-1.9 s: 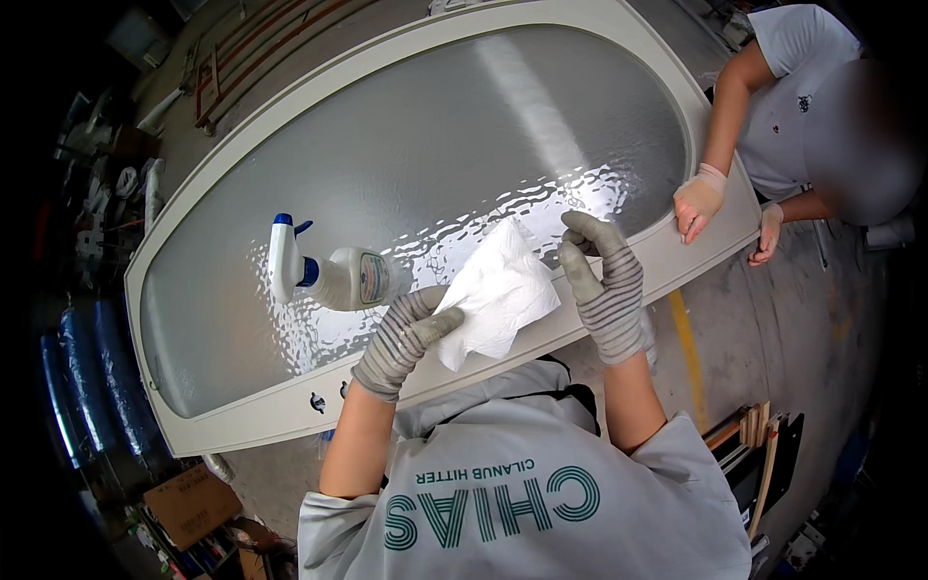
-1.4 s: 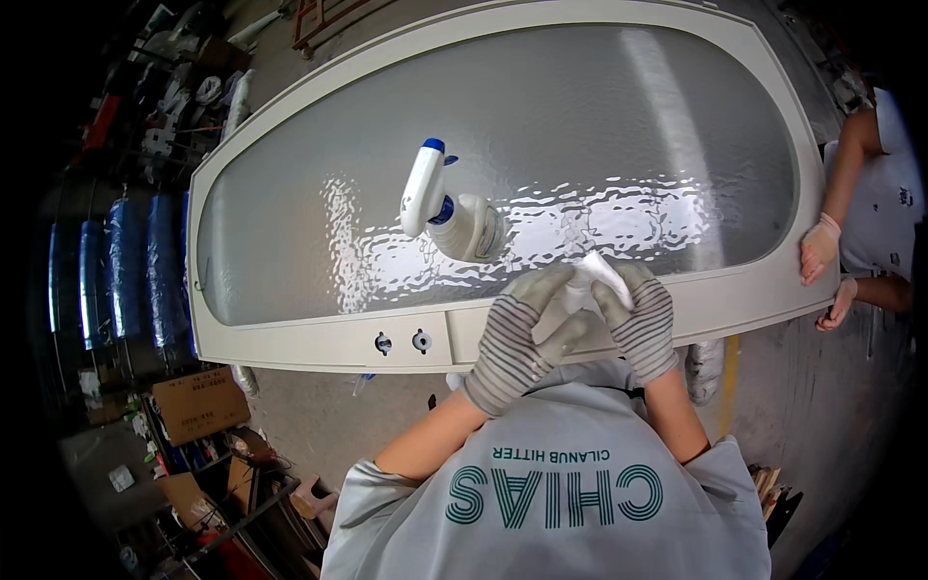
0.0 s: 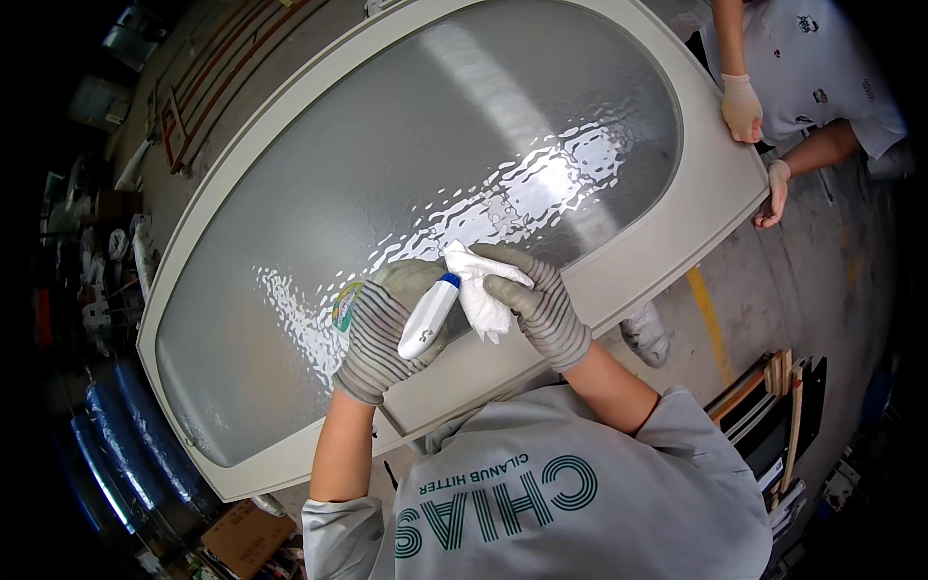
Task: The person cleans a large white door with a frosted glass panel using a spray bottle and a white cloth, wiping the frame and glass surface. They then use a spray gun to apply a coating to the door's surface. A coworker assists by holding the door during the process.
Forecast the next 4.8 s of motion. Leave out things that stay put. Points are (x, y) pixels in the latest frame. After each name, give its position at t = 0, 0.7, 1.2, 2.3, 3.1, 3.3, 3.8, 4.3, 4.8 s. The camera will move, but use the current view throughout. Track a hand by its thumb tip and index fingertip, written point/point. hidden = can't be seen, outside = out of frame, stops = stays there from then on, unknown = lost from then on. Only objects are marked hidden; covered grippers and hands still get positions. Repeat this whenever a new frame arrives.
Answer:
white spray bottle with blue nozzle: (412, 302) (411, 318) (268, 378) (243, 459) (240, 464) (245, 460) (246, 447) stops
white cloth: (484, 287) (485, 306) (531, 287) (500, 307) (452, 347) (464, 344) (336, 416) (430, 366) (416, 368)
left hand: (445, 322)/(455, 281) (422, 287)/(436, 280) (284, 383)/(264, 356) (211, 469)/(201, 457) (221, 473)/(210, 470) (223, 459)/(211, 459) (222, 445)/(215, 440) (224, 445)/(222, 435) (227, 443)/(222, 436)
right hand: (490, 281)/(472, 255) (484, 293)/(464, 274) (546, 291)/(517, 290) (512, 306)/(500, 308) (466, 350)/(443, 350) (480, 347)/(454, 349) (352, 411)/(352, 405) (452, 367)/(438, 365) (416, 370)/(411, 363)

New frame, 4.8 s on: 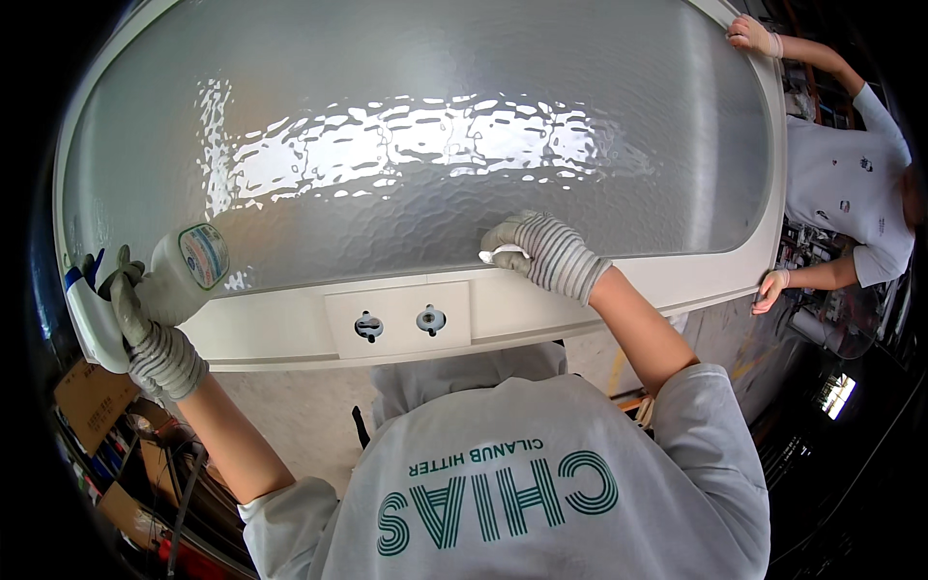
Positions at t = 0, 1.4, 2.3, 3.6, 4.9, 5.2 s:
white spray bottle with blue nozzle: (160, 297) (158, 288) (261, 226) (289, 146) (267, 136) (286, 119)
white cloth: (497, 255) (466, 268) (508, 264) outside outside outside
left hand: (122, 278)/(116, 262) (119, 279)/(107, 262) (192, 199)/(156, 165) (239, 124)/(213, 129) (240, 144)/(186, 138) (253, 114)/(282, 151)
right hand: (498, 259)/(490, 246) (481, 268)/(477, 262) (540, 249)/(519, 241) outside outside outside

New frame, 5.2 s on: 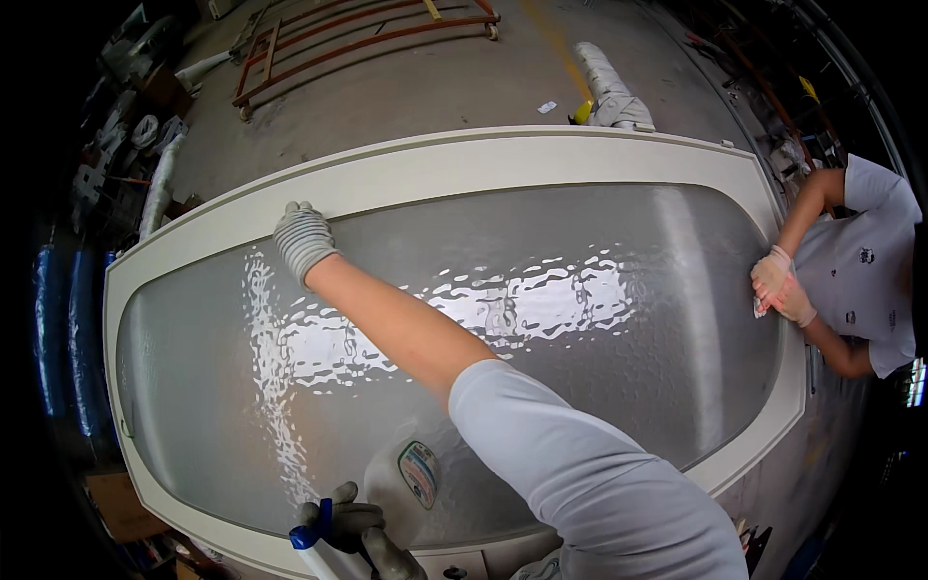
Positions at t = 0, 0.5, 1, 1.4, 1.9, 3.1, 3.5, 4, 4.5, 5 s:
white spray bottle with blue nozzle: (380, 510) (375, 517) (382, 513) (382, 509) (378, 502) outside outside outside outside (170, 566)
white cloth: (284, 222) (609, 176) (418, 211) (299, 239) (623, 251) (650, 478) (381, 514) (280, 504) (167, 467) (228, 507)
left hand: (365, 525)/(380, 518) (351, 528)/(305, 501) (368, 524)/(308, 496) (359, 520)/(301, 494) (338, 500)/(293, 466) outside outside outside outside (161, 565)/(154, 552)
right hand: (308, 230)/(305, 218) (611, 179)/(614, 172) (423, 216)/(421, 208) (300, 251)/(306, 243) (626, 261)/(622, 250) (657, 480)/(652, 477) (381, 521)/(376, 506) (275, 509)/(281, 496) (168, 471)/(165, 461) (241, 521)/(228, 511)

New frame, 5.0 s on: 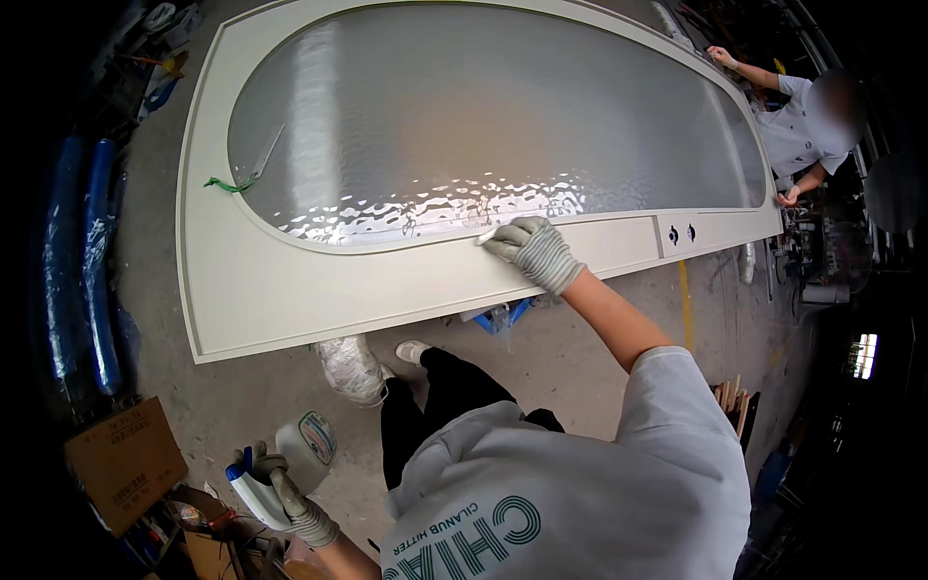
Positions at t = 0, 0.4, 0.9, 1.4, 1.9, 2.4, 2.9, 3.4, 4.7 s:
white spray bottle with blue nozzle: (290, 464) (295, 442) (337, 427) (291, 462) (288, 456) (300, 451) (291, 459) (270, 450) (121, 260)
white cloth: (489, 236) (535, 236) (296, 251) (551, 246) (571, 238) (361, 308) (531, 271) (331, 319) (383, 256)
left hand: (271, 470)/(240, 450) (278, 440)/(243, 415) (314, 436)/(257, 396) (261, 460)/(226, 442) (261, 458)/(225, 434) (272, 454)/(228, 429) (265, 462)/(233, 448) (244, 447)/(218, 441) (112, 241)/(111, 222)
right hand: (510, 250)/(488, 242) (538, 246)/(534, 236) (305, 273)/(302, 263) (555, 254)/(544, 241) (578, 247)/(567, 229) (374, 321)/(371, 309) (536, 273)/(535, 272) (331, 327)/(334, 314) (387, 259)/(387, 237)

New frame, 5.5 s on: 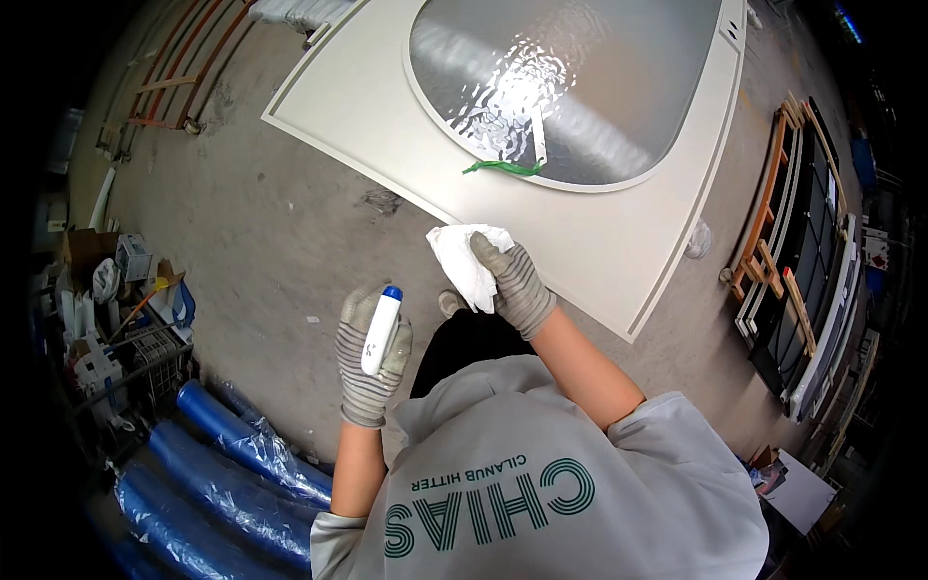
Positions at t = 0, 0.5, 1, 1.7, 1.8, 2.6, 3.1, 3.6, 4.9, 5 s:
white spray bottle with blue nozzle: (380, 331) (380, 276) (286, 236) (179, 176) (185, 175) (206, 124) (222, 133) (232, 97) (246, 69) (240, 78)
white cloth: (464, 261) (428, 232) (406, 202) (314, 77) (283, 136) outside outside (390, 47) (360, 16) outside
left hand: (407, 327)/(390, 293) (399, 283)/(395, 260) (304, 230)/(296, 206) (186, 169)/(188, 149) (190, 168)/(193, 148) (209, 115)/(211, 100) (227, 123)/(224, 116) (240, 90)/(242, 84) (252, 64)/(256, 60) (248, 70)/(250, 69)
right hand: (479, 233)/(455, 233) (435, 230)/(423, 208) (421, 217)/(404, 191) (316, 87)/(311, 75) (291, 144)/(288, 129) (437, 3)/outside outside (392, 55)/(405, 39) (368, 24)/(358, 15) outside

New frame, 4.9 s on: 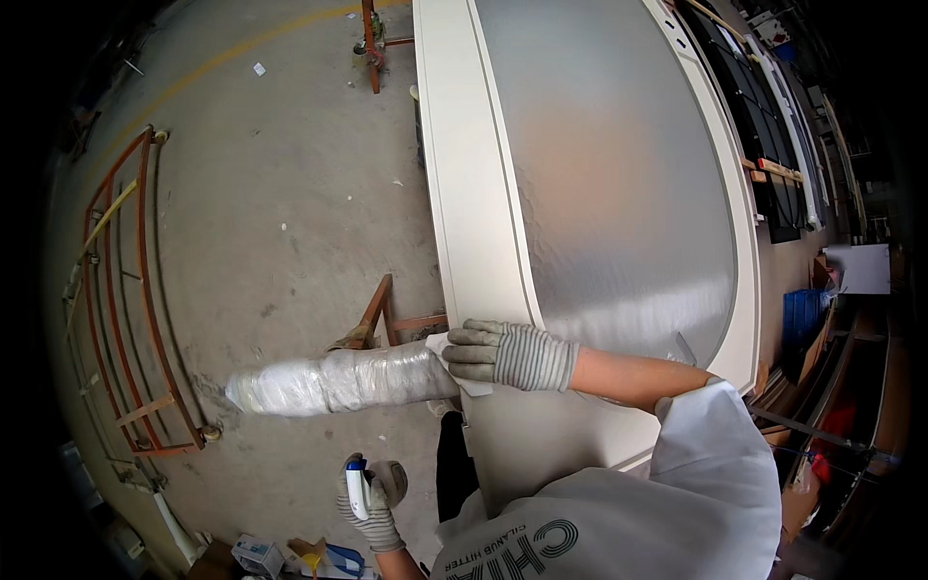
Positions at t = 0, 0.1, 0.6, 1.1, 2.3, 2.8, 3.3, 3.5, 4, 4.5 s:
white spray bottle with blue nozzle: (373, 486) (375, 494) (374, 503) (380, 485) (391, 477) (398, 503) (395, 505) (388, 499) (426, 548) (597, 575)
white cloth: (460, 365) (441, 296) (415, 112) (507, 213) (484, 98) (553, 365) (680, 393) (698, 426) (699, 403) (698, 379)
metal blade with green string: (686, 349) (686, 349) (686, 349) (686, 349) (686, 349) (686, 349) (686, 349) (686, 349) (672, 330) (710, 345)
left hand: (378, 480)/(354, 462) (379, 485)/(355, 469) (378, 497)/(358, 480) (384, 471)/(366, 456) (402, 462)/(383, 445) (402, 491)/(389, 472) (399, 499)/(381, 481) (392, 492)/(378, 478) (422, 534)/(386, 520) outside
right hand: (483, 370)/(456, 367) (458, 299)/(432, 295) (424, 117)/(410, 111) (527, 223)/(502, 206) (481, 80)/(482, 76) (568, 363)/(544, 348) (678, 404)/(676, 392) (706, 423)/(703, 423) (671, 348)/(676, 331) (709, 362)/(701, 356)

